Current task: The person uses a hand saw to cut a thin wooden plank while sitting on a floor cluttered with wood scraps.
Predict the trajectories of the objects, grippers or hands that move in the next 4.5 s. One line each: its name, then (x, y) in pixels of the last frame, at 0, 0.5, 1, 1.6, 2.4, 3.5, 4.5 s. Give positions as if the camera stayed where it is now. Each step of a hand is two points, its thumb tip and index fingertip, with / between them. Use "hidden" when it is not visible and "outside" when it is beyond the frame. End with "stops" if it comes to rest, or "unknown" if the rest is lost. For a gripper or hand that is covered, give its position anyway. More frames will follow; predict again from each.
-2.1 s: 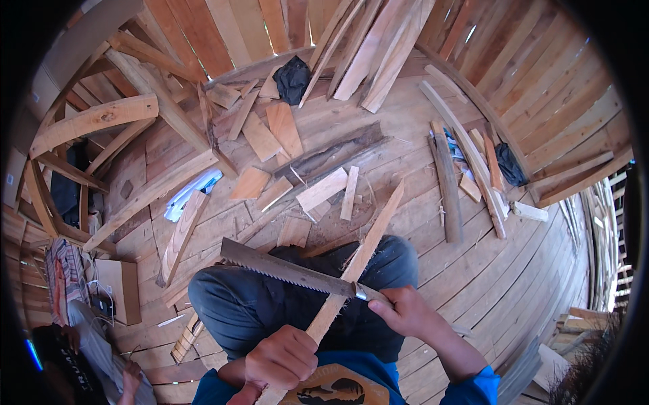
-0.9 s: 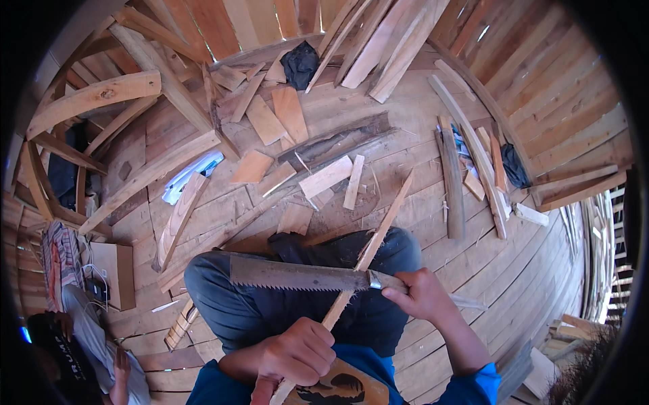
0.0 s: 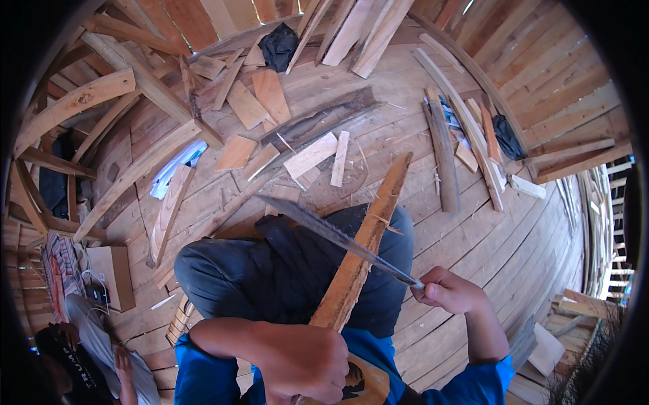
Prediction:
hand saw with long handle: (390, 269) (391, 250) (372, 269) (381, 237) (369, 258) (379, 235) (376, 221)
thin pointed wooden plank: (351, 275) (352, 278) (345, 278) (339, 277) (335, 274) (337, 269) (335, 263)
left hand: outside/(306, 390) outside/(305, 394) outside/(293, 397) outside/(290, 386) outside/(285, 382) outside/(280, 385) outside/(285, 374)
right hand: (416, 290)/(418, 301) (411, 269)/(436, 276) (397, 283)/(418, 290) (400, 256)/(430, 260) (394, 267)/(417, 278) (391, 255)/(413, 264) (390, 240)/(416, 248)

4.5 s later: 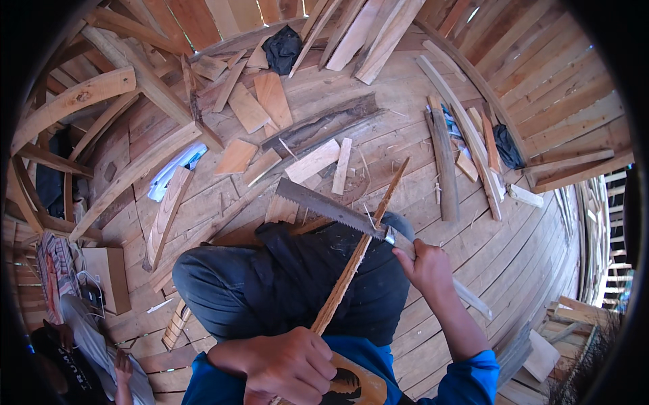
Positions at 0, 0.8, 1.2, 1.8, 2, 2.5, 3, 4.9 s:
hand saw with long handle: (378, 231) (377, 229) (389, 232) (371, 240) (368, 239) (354, 256) (397, 225) (362, 267)
thin pointed wooden plank: (345, 279) (345, 284) (346, 291) (329, 292) (327, 293) (325, 298) (329, 285) (335, 282)
left hand: outside/(292, 388) outside/(294, 393) outside/(287, 393) outside outside outside/(263, 403) outside/(257, 398) outside/(273, 399)
right hand: (393, 251)/(417, 258) (387, 248)/(410, 251) (400, 255)/(422, 267) (387, 263)/(406, 273) (387, 261)/(400, 282) (372, 278)/(388, 288) (407, 254)/(421, 269) (384, 284)/(398, 300)

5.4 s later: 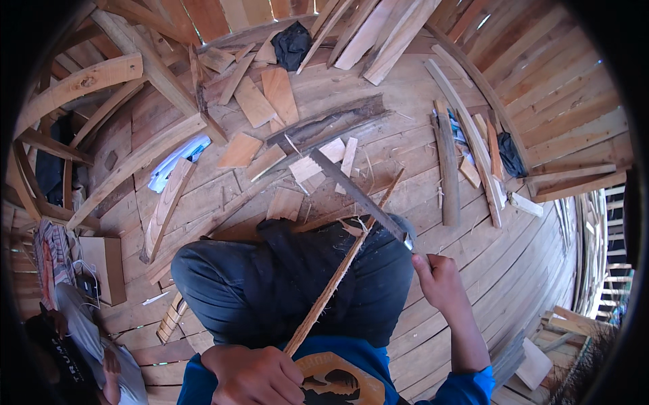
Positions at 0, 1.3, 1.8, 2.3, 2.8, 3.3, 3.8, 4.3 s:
hand saw with long handle: (400, 234) (364, 235) (364, 238) (367, 227) (358, 252) (376, 231) (382, 230) (382, 223)
thin pointed wooden plank: (329, 291) (322, 285) (327, 284) (321, 294) (326, 284) (333, 281) (341, 280) (339, 276)
left hand: outside outside/(233, 397) outside/(238, 402) outside/(237, 398) outside/(237, 404) outside/(236, 399) outside/(246, 399) outside/(260, 397)
right hand: (408, 263)/(423, 279) (381, 254)/(408, 254) (380, 263)/(406, 272) (392, 239)/(422, 248) (387, 262)/(405, 279) (387, 259)/(411, 270) (395, 253)/(415, 266) (398, 242)/(421, 254)

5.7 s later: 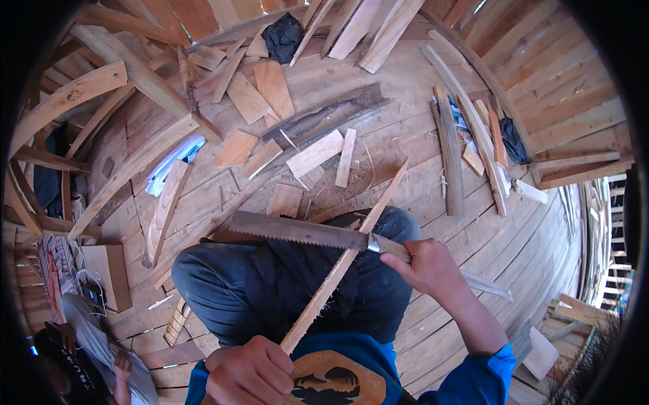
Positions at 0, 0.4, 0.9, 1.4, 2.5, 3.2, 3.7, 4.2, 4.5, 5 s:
hand saw with long handle: (361, 241) (361, 248) (406, 197) (358, 236) (378, 203) (363, 217) (383, 193) (385, 194) (422, 181) (394, 206)
thin pointed wooden plank: (329, 286) (330, 282) (332, 285) (324, 288) (326, 286) (329, 278) (333, 266) (333, 269) (330, 270) (350, 268)
left hand: outside/(252, 399) outside outside outside/(246, 403) outside/(239, 386) (148, 399)/(231, 383) (143, 385)/(228, 380) (148, 397)/(229, 388) (146, 392)/(228, 384) outside/(254, 393)
right hand: (390, 249)/(419, 257) (395, 244)/(422, 257) (411, 219)/(431, 240) (383, 239)/(410, 252) (395, 221)/(417, 232) (383, 232)/(402, 245) (397, 211)/(421, 221) (406, 209)/(420, 226) (432, 201)/(441, 224) (410, 223)/(425, 236)

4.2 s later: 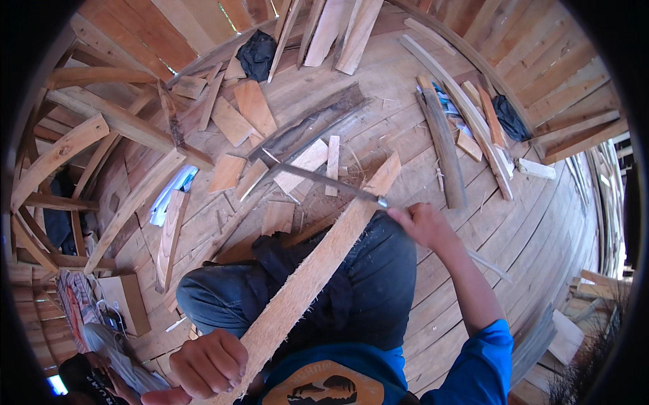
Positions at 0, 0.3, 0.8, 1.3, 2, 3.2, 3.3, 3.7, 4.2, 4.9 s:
hand saw with long handle: (373, 198) (413, 179) (382, 210) (368, 232) (385, 211) (378, 223) (378, 230) (315, 253) (341, 252) (347, 226)
thin pointed wooden plank: (302, 286) (298, 286) (314, 284) (330, 279) (318, 283) (233, 298) (229, 297) (240, 288) (277, 306) (273, 297)
left hand: (139, 395)/(212, 393) (138, 391)/(211, 390) outside/(233, 399) outside outside (164, 386)/(156, 315) (174, 389)/(157, 318) (174, 350)/(184, 326) (247, 370)/(238, 340) (239, 360)/(235, 343)
right hand: (395, 211)/(416, 226) (424, 198)/(438, 220) (399, 226)/(420, 236) (396, 235)/(421, 244) (403, 228)/(420, 245) (384, 241)/(389, 265) (379, 245)/(385, 266) (329, 277)/(340, 278) (357, 269)/(368, 286) (355, 253)/(368, 273)

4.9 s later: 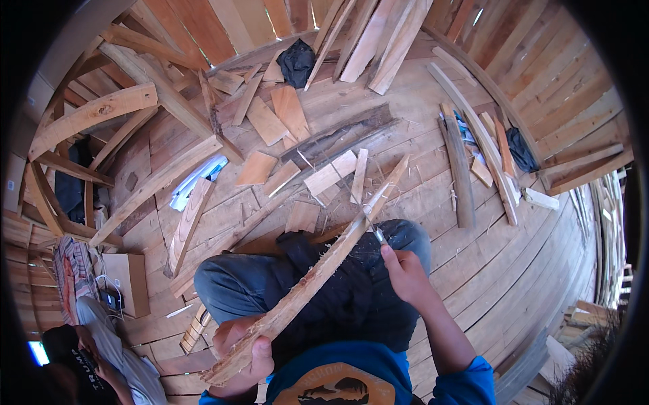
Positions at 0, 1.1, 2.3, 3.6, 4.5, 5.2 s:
hand saw with long handle: (374, 228) (369, 211) (383, 193) (397, 186) (398, 203) (383, 195)
thin pointed wooden plank: (314, 279) (310, 264) (301, 252) (319, 242) (322, 257) (314, 263)
left hand: (275, 339)/(267, 324) (229, 341)/(218, 319) (218, 316)/(222, 306) (180, 350)/(140, 334) (188, 371)/(172, 335) (173, 369)/(159, 339)
right hand: (381, 252)/(388, 273) (379, 228)/(391, 252) (393, 208)/(402, 231) (408, 211)/(417, 213) (413, 216)/(421, 217) (404, 213)/(406, 205)

